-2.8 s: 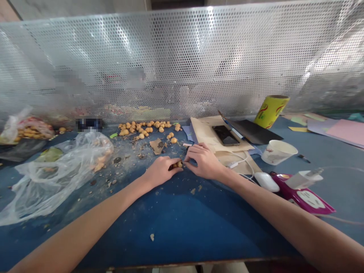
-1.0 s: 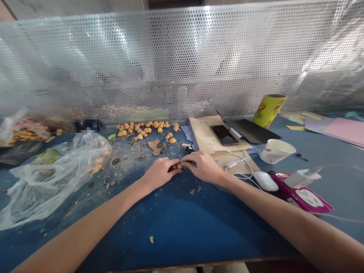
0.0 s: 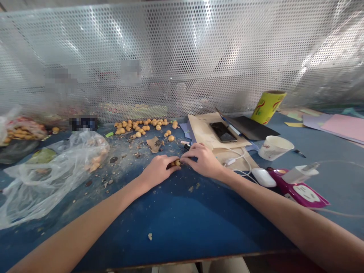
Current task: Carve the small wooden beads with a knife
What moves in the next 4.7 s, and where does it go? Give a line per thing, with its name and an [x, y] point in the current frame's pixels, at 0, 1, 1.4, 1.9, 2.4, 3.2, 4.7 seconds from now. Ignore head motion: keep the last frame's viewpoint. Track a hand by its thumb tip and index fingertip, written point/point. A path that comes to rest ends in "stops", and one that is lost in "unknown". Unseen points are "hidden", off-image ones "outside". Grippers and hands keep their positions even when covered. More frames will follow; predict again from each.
small tan gourd-shaped wooden bead: [177, 162] [176, 163] [177, 163] [178, 163] [180, 174] [164, 161] [177, 162]
black corded engraving pen: [188, 147] [188, 147] [188, 147] [188, 147] [193, 149] [193, 150] [190, 156]
left hand: [180, 167]/[180, 159] [179, 166]/[180, 160] [180, 167]/[180, 160] [179, 166]/[185, 157] [186, 179]/[187, 167] [172, 163]/[173, 160] [183, 164]/[183, 170]
right hand: [181, 159]/[180, 160] [180, 157]/[180, 160] [181, 156]/[180, 159] [186, 153]/[188, 157] [189, 151]/[190, 150] [192, 153]/[190, 145] [184, 158]/[177, 158]

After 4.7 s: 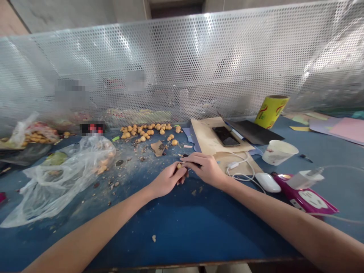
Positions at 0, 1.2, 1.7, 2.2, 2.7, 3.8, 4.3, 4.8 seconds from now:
left hand: [186, 167]/[186, 174] [187, 169]/[181, 174] [179, 160]/[180, 171] [181, 163]/[183, 169] [181, 163]/[184, 169] [182, 166]/[183, 169] [184, 170]/[185, 172] [183, 169]/[186, 169]
right hand: [187, 162]/[180, 161] [186, 172]/[185, 173] [184, 171]/[183, 168] [187, 164]/[184, 163] [186, 164]/[180, 163] [186, 166]/[185, 166] [186, 169]/[186, 170] [184, 169]/[185, 169]

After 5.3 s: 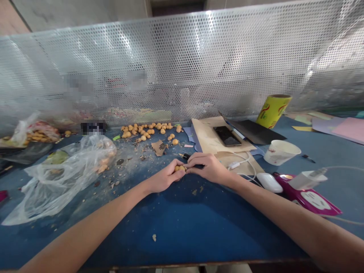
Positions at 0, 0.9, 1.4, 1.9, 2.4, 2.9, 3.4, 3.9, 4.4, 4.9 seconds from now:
small tan gourd-shaped wooden bead: [179, 168] [178, 166] [178, 167] [179, 173] [177, 179] [177, 179] [176, 157] [187, 160] [188, 165] [192, 170]
thin metal carving bit: [187, 168] [186, 166] [185, 166] [186, 172] [184, 177] [184, 176] hidden hidden hidden hidden
left hand: [185, 170]/[185, 170] [184, 169]/[184, 167] [183, 168]/[182, 168] [192, 180]/[182, 175] [181, 180]/[177, 180] [180, 182]/[179, 180] [177, 158]/[181, 152] [185, 169]/[189, 152] [187, 171]/[191, 160] [190, 174]/[193, 163]
right hand: [188, 170]/[185, 170] [190, 165]/[183, 165] [188, 165]/[182, 165] [188, 173]/[189, 173] [187, 176]/[185, 177] [187, 176]/[185, 178] [186, 166]/[183, 158] [183, 162]/[179, 166] [183, 164]/[182, 170] [186, 160]/[190, 173]

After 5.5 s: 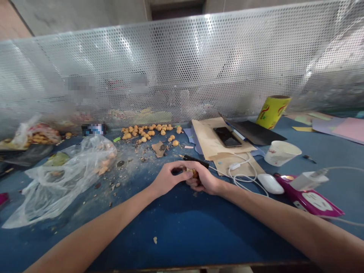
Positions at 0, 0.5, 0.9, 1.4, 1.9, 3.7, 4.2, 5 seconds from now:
small tan gourd-shaped wooden bead: [193, 173] [192, 173] [189, 170] [184, 167] [183, 169] [177, 164] stops
left hand: [192, 173]/[193, 169] [193, 173]/[194, 170] [186, 166]/[190, 162] [179, 169]/[186, 165] [180, 171]/[179, 172] [182, 167]/[178, 163] [179, 165]/[175, 162] [182, 170]/[177, 164]
right hand: [185, 164]/[188, 173] [185, 164]/[188, 172] [184, 160]/[190, 171] [182, 166]/[187, 176] [179, 171]/[187, 178] unknown

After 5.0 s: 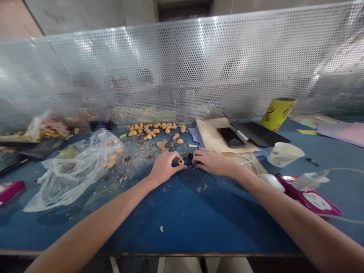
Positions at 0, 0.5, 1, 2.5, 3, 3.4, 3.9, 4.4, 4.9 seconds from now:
small tan gourd-shaped wooden bead: [180, 162] [185, 166] [186, 167] stops
left hand: [187, 167]/[181, 161] [189, 170]/[189, 164] [190, 173]/[190, 168] [190, 170]/[189, 171] stops

